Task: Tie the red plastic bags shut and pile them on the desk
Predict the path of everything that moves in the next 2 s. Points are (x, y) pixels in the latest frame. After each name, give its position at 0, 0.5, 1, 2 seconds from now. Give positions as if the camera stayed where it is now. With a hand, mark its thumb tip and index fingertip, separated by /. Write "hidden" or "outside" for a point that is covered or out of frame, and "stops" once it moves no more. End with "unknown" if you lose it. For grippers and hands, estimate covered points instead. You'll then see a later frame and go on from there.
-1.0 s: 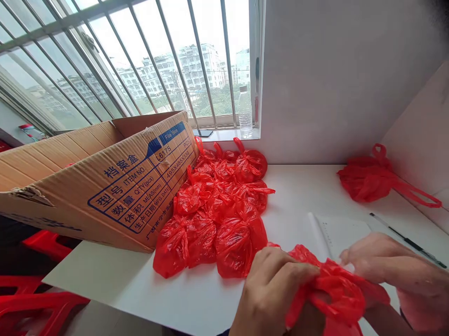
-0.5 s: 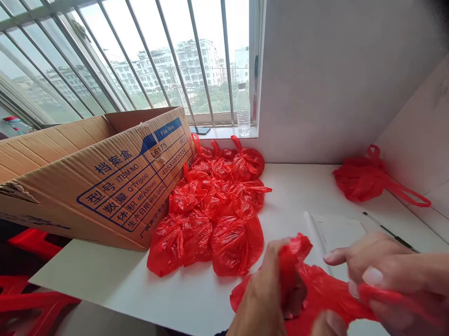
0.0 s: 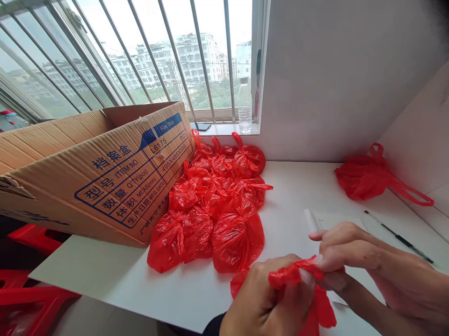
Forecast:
red plastic bag: (298, 299) (293, 288) (287, 288) (273, 275)
left hand: (302, 265)/(317, 297) (310, 299)/(304, 296) (274, 263)/(286, 235) (246, 281)/(244, 297)
right hand: (324, 285)/(321, 272) (301, 255)/(280, 236) (283, 257)/(276, 264) (307, 236)/(303, 241)

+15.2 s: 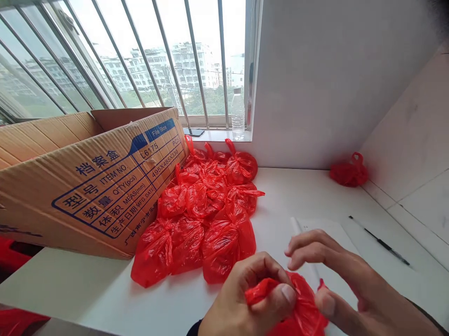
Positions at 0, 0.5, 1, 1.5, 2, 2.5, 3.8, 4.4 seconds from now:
red plastic bag: (295, 306) (278, 297) (276, 290) (277, 299) (276, 285) (274, 282) (262, 273) (278, 277)
left hand: (298, 282)/(291, 291) (256, 245)/(271, 265) (273, 263)/(271, 272) (265, 274)/(275, 261) (245, 282)/(249, 249) (248, 288)/(251, 255) (257, 278)/(262, 252) (256, 275)/(261, 276)
right hand: (305, 308)/(292, 282) (284, 308)/(270, 252) (288, 290)/(281, 282) (273, 259)/(258, 256) (296, 238)/(295, 251) (299, 238)/(295, 244) (273, 277)/(268, 248) (292, 271)/(288, 242)

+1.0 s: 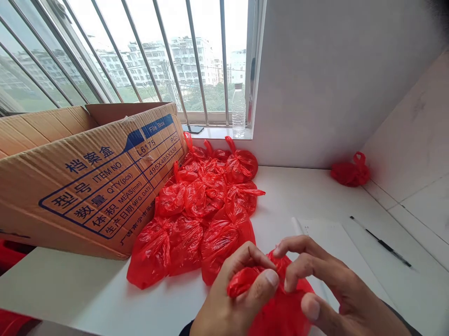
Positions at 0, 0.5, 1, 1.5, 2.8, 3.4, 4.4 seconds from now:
red plastic bag: (281, 299) (281, 306) (279, 291) (277, 287) (262, 275) (280, 280) (242, 183)
left hand: (277, 269)/(275, 277) (267, 279)/(278, 265) (246, 286)/(250, 252) (249, 293)/(252, 258) (257, 279)/(263, 253) (257, 277)/(262, 279) (246, 192)/(239, 180)
right hand: (294, 299)/(285, 288) (276, 264)/(259, 259) (299, 241)/(298, 253) (303, 241)/(297, 246) (273, 279)/(268, 249) (293, 273)/(289, 244) (298, 270)/(289, 269)

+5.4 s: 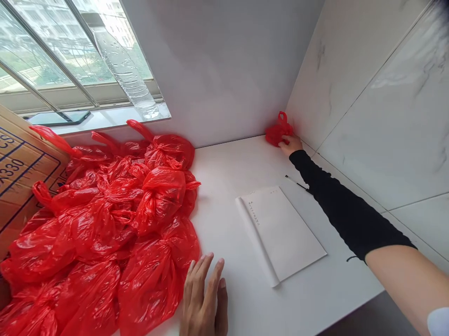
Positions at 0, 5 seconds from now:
red plastic bag: (279, 133) (234, 260)
right hand: (279, 139)/(282, 135) (243, 275)/(241, 258)

